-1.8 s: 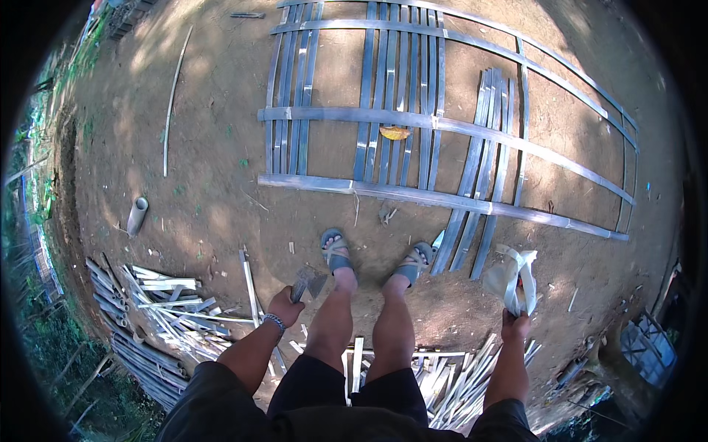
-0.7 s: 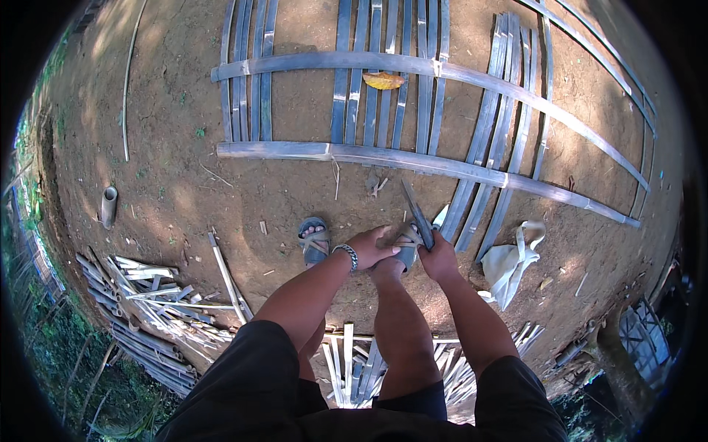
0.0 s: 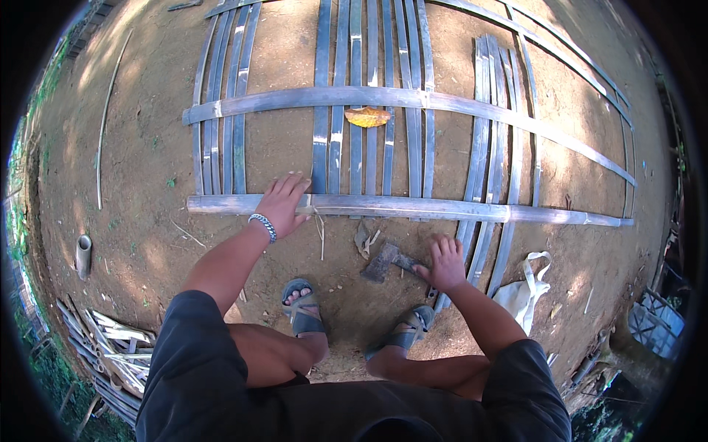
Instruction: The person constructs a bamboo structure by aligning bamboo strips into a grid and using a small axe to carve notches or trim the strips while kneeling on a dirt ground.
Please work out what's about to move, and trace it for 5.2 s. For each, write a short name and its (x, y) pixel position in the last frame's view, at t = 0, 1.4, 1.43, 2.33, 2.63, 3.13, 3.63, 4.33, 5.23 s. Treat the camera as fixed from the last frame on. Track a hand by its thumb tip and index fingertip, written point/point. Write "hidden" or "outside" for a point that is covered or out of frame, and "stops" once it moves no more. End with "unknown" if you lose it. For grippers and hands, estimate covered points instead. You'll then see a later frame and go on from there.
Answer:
right hand: (418, 267)/(429, 237) (405, 191)/(410, 187) (405, 191)/(410, 187) (401, 192)/(410, 189) (402, 192)/(412, 189) (404, 193)/(414, 190) (406, 193)/(416, 191) (416, 193)/(423, 189) (474, 337)/(455, 338)

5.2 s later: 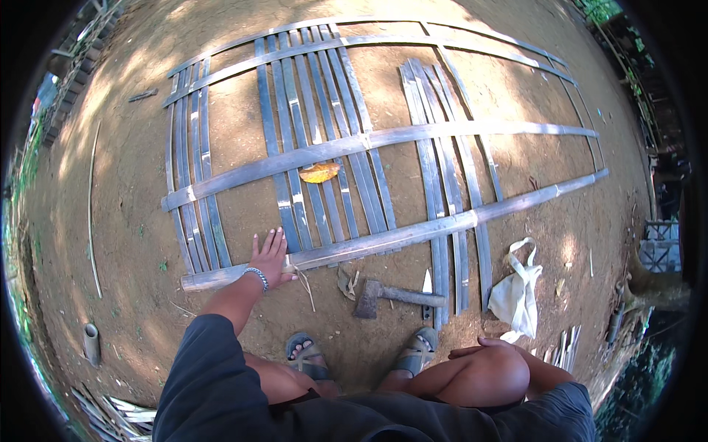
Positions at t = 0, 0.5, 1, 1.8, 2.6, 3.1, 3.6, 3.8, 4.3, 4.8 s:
small axe: (392, 294) (392, 294) (392, 296) (454, 328) (464, 343) stops
white cloth tote bag: (515, 296) (515, 296) (515, 296) (515, 296) (553, 294) (488, 252) (493, 281) (495, 288) (485, 299) (484, 292)
left hand: (293, 281)/(282, 240) (303, 262)/(281, 231) (370, 284)/(359, 284) (410, 262)/(410, 253) (399, 312)/(394, 301) (432, 248)/(413, 235) (452, 248)/(435, 223) (448, 281)/(433, 230) (451, 266)/(448, 265) (460, 255)/(444, 253)
right hand: (478, 341)/(461, 349) (437, 371)/(420, 370) (424, 318)/(421, 303) (445, 361)/(458, 353) (508, 276)/(508, 272) (441, 266)/(438, 253) (469, 297)/(470, 291) (475, 304)/(485, 292) (456, 332)/(470, 312) (461, 290)/(458, 280)

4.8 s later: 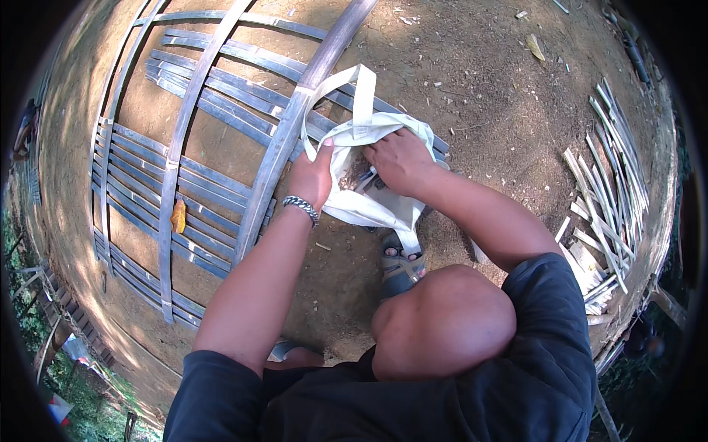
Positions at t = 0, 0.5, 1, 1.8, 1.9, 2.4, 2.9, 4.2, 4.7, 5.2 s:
white cloth tote bag: (374, 171) (378, 172) (382, 157) (386, 154) (384, 153) (380, 155) (384, 158) stops
left hand: (330, 140)/(326, 148) (348, 138)/(327, 138) (339, 186)/(349, 166) (366, 206)/(366, 161) (365, 205)/(363, 159) (366, 216)/(364, 180) (371, 239)/(383, 196) (365, 236)/(364, 197) (366, 235)/(363, 198) (373, 237)/(367, 205)
right hand: (382, 166)/(373, 155) (400, 168)/(386, 157) (393, 117)/(374, 106) (400, 133)/(393, 126) (402, 132)/(391, 126) (391, 136)/(390, 138) (394, 141)/(392, 142) (405, 147)/(398, 146) (389, 161)/(384, 160) (393, 155)/(390, 152)

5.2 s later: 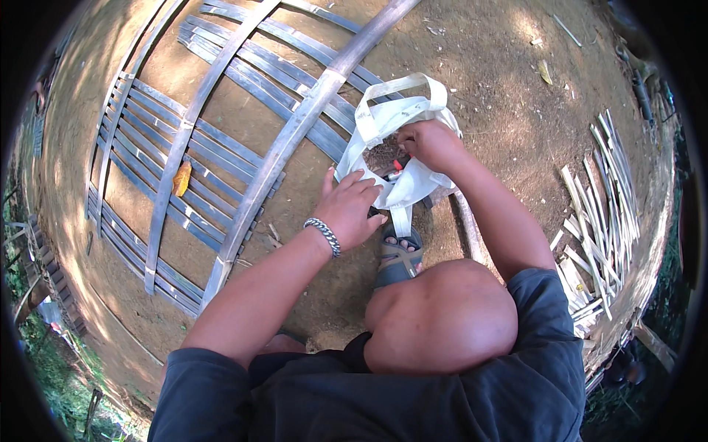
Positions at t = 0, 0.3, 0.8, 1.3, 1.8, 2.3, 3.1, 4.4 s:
small axe: (466, 219) (466, 219) (466, 219) (466, 219) (466, 219) (446, 196) (488, 237) (246, 270)
left hand: (379, 219)/(376, 189) (384, 187)/(377, 166) (308, 265)/(308, 259) (215, 264)/(217, 261) (231, 258)/(233, 254) (222, 291)/(224, 288) (231, 255)/(232, 253) (238, 252)/(235, 251)
right hand: (406, 147)/(403, 144) (410, 151)/(408, 148) (401, 221)/(404, 210) (532, 291)/(536, 289) (475, 249)/(483, 239) (456, 193)/(475, 173) (483, 224)/(494, 228) (263, 286)/(270, 270)

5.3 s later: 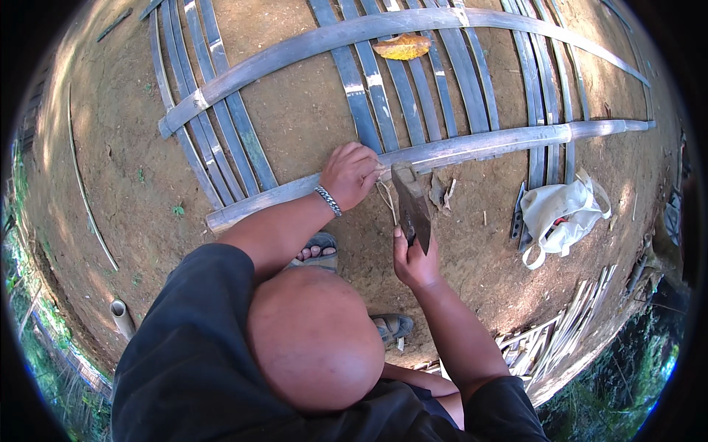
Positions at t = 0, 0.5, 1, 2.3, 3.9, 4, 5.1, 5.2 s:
small axe: (410, 210) (398, 202) (411, 207) (408, 223) (398, 192) (400, 192) (423, 194) (422, 193)
left hand: (373, 174)/(373, 169) (373, 173)/(372, 170) (371, 175)/(369, 170) (367, 188)/(365, 157) (354, 171)/(347, 134) (354, 170)/(346, 133) (373, 170)/(378, 169) (373, 170)/(377, 169)
right hand: (397, 230)/(413, 202) (397, 228)/(406, 203) (395, 228)/(408, 200) (400, 245)/(411, 239) (393, 223)/(407, 202) (393, 222)/(406, 201) (411, 213)/(427, 193) (410, 214)/(425, 195)

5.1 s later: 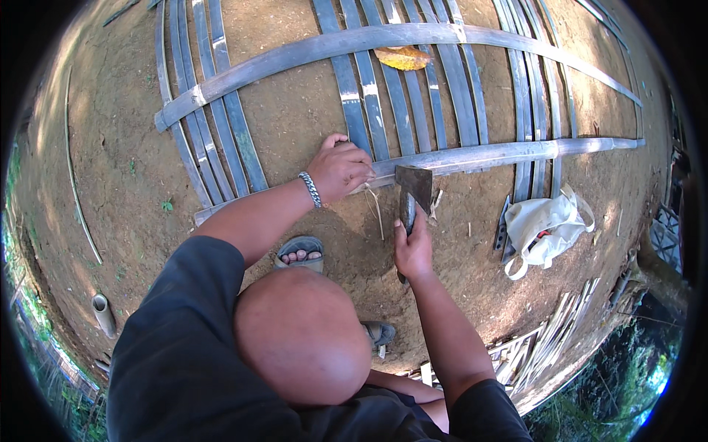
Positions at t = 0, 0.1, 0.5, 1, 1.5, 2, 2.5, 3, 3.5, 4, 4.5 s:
small axe: (409, 203) (409, 203) (389, 207) (388, 210) (409, 229) (376, 205) (389, 216) (414, 257) (411, 230) (384, 197) (460, 269)
left hand: (362, 177)/(367, 177) (362, 178)/(366, 177) (362, 179)/(365, 177) (343, 183)/(340, 163) (343, 187)/(345, 171) (343, 187)/(344, 170) (343, 189)/(345, 171) (345, 188)/(346, 173) (345, 188)/(346, 173) (345, 188)/(346, 172) (338, 187)/(341, 169)
right hand: (397, 222)/(414, 203) (397, 222)/(412, 204) (384, 231)/(395, 210) (378, 237)/(391, 210) (377, 239)/(388, 216) (376, 233)/(391, 208) (382, 238)/(392, 212) (386, 248)/(399, 224) (389, 235)/(401, 207) (389, 227)/(397, 201) (445, 278)/(462, 266)

